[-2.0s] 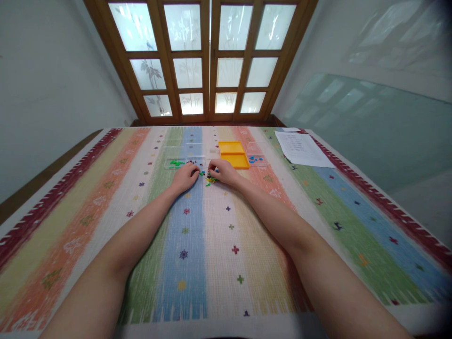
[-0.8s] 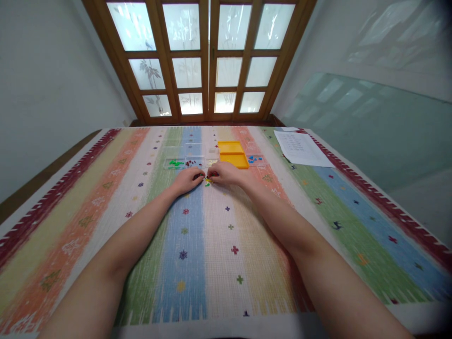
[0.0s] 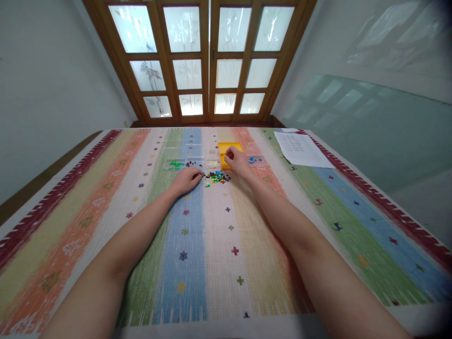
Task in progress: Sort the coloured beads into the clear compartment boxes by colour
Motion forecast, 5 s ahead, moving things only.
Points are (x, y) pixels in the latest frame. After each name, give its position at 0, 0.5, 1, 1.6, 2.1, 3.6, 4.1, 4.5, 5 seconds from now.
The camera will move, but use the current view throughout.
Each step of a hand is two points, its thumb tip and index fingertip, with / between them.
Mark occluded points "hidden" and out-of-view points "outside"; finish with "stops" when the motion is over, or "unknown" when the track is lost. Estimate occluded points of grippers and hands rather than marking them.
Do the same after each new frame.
green bead: hidden hidden (202, 176) (173, 162) (171, 161) hidden hidden hidden hidden
green bead: hidden hidden hidden hidden hidden (193, 168) (171, 161) hidden hidden
left hand: (201, 176)/(204, 177) (200, 177)/(204, 175) (201, 178)/(203, 178) (173, 161)/(174, 160) (171, 160)/(171, 159) (193, 169)/(194, 169) (171, 162)/(171, 163) (186, 165)/(186, 165) (205, 179)/(211, 178)
right hand: (226, 158)/(226, 157) (236, 155)/(233, 155) (232, 156)/(229, 156) (229, 159)/(226, 159) (228, 160)/(225, 160) (224, 162)/(221, 163) (208, 175)/(206, 175) (212, 172)/(210, 173) (215, 168)/(213, 169)

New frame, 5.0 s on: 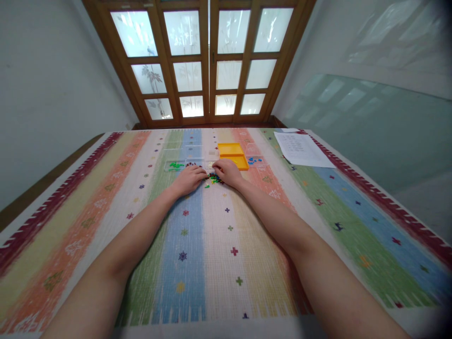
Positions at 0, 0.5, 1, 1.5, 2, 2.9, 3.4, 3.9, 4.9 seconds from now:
dark red bead: hidden hidden (200, 172) (194, 166) (192, 164) hidden hidden hidden hidden
blue bead: hidden hidden hidden hidden hidden (204, 174) (252, 149) (253, 153) hidden
left hand: (205, 180)/(211, 179) (200, 178)/(203, 178) (199, 174)/(200, 175) (193, 168)/(196, 165) (190, 168)/(193, 161) (192, 169)/(196, 163) (193, 170)/(196, 164) (193, 170)/(197, 165) (194, 171)/(199, 168)
right hand: (215, 169)/(212, 169) (215, 169)/(212, 170) (215, 169)/(212, 170) (215, 169)/(212, 170) (215, 169)/(212, 170) (206, 177)/(203, 178) (255, 148)/(251, 153) (255, 147)/(251, 154) (224, 182)/(222, 181)

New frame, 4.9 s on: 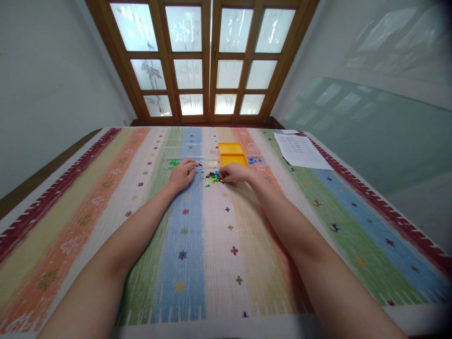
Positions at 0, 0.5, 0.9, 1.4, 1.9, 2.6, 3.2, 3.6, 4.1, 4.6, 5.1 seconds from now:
yellow bead: (220, 173) (222, 160) (232, 152) hidden hidden hidden hidden hidden hidden hidden hidden
blue bead: hidden hidden hidden hidden (205, 174) (249, 154) hidden hidden hidden hidden hidden
green bead: hidden hidden hidden hidden hidden (201, 172) (195, 167) (174, 160) hidden hidden hidden
left hand: (194, 169)/(200, 167) (195, 170)/(200, 168) (195, 170)/(201, 168) (195, 169)/(200, 168) (195, 169)/(200, 168) (200, 175)/(203, 174) (195, 169)/(196, 169) (173, 159)/(174, 158) (197, 174)/(200, 173) (204, 180)/(206, 180) (203, 178)/(204, 179)
right hand: (225, 182)/(222, 181) (225, 166)/(224, 166) (233, 154)/(231, 154) (206, 175)/(203, 174) (206, 172)/(204, 173) (250, 152)/(250, 156) (229, 157)/(230, 163) (221, 165)/(221, 170) (218, 167)/(219, 172) (217, 168)/(219, 172) (210, 177)/(209, 178)

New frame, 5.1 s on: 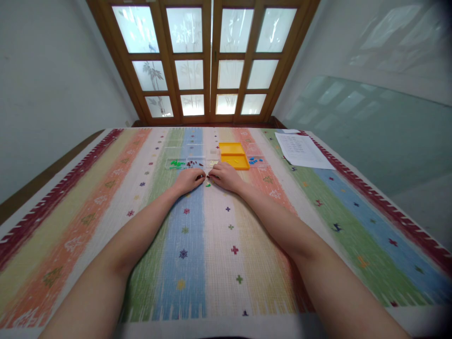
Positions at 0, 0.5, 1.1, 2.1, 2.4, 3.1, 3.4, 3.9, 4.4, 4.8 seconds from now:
green bead: (205, 176) (180, 161) hidden hidden hidden hidden hidden hidden hidden hidden
white bead: hidden hidden hidden hidden (208, 179) (217, 158) hidden hidden hidden hidden
dark red bead: hidden hidden hidden hidden hidden hidden hidden hidden (205, 175) (199, 168)
left hand: (204, 178)/(205, 179) (179, 162)/(180, 163) (184, 164)/(184, 165) (199, 175)/(201, 176) (199, 175)/(201, 176) (203, 178)/(206, 177) (206, 182)/(212, 178) (204, 180)/(209, 181) (202, 178)/(206, 179) (198, 170)/(201, 171)
right hand: (210, 177)/(209, 177) (207, 178)/(207, 179) (220, 163)/(218, 164) (210, 183)/(206, 185) (210, 181)/(209, 183) (219, 165)/(215, 159) (220, 165)/(216, 162) (220, 166)/(216, 165) (220, 166)/(216, 166) (213, 173)/(210, 174)

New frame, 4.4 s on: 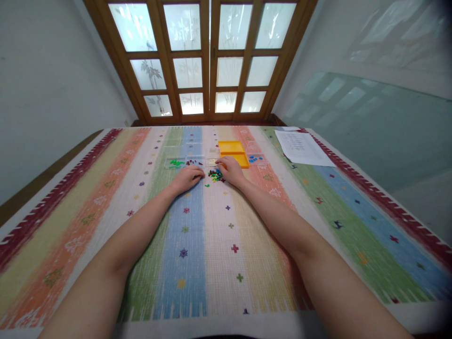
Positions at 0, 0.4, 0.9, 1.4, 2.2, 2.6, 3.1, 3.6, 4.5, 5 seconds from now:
dark red bead: (204, 174) (199, 167) (189, 161) hidden hidden hidden hidden hidden hidden hidden
green bead: hidden hidden hidden (206, 175) (180, 162) (178, 160) hidden hidden hidden hidden
dark red bead: hidden hidden hidden hidden hidden hidden hidden (205, 170) (191, 162) hidden
left hand: (202, 177)/(206, 178) (198, 169)/(200, 170) (188, 162)/(191, 159) (205, 178)/(208, 176) (182, 162)/(183, 162) (178, 163)/(179, 161) (198, 170)/(200, 171) (206, 172)/(206, 172) (192, 163)/(192, 163) (203, 177)/(204, 177)
right hand: (219, 165)/(215, 165) (213, 172)/(210, 173) (207, 180)/(203, 182) (216, 168)/(212, 169) (214, 169)/(211, 170) (208, 178)/(206, 178) (211, 170)/(210, 172) (209, 171)/(209, 172) (211, 170)/(211, 170) (213, 168)/(213, 169)

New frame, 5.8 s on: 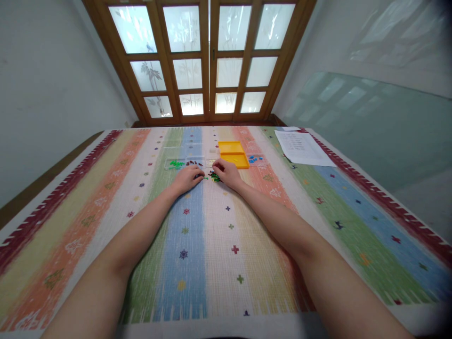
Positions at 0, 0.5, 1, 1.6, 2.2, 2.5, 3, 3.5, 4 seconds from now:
green bead: (204, 176) (183, 162) (174, 160) hidden hidden hidden hidden hidden hidden
dark red bead: hidden hidden hidden hidden (204, 176) (184, 162) hidden hidden hidden
left hand: (203, 177)/(204, 178) (183, 163)/(184, 163) (174, 160)/(174, 161) (202, 175)/(203, 174) (203, 177)/(205, 178) (185, 164)/(186, 163) (198, 170)/(201, 169) (206, 178)/(210, 178) (201, 174)/(202, 174)

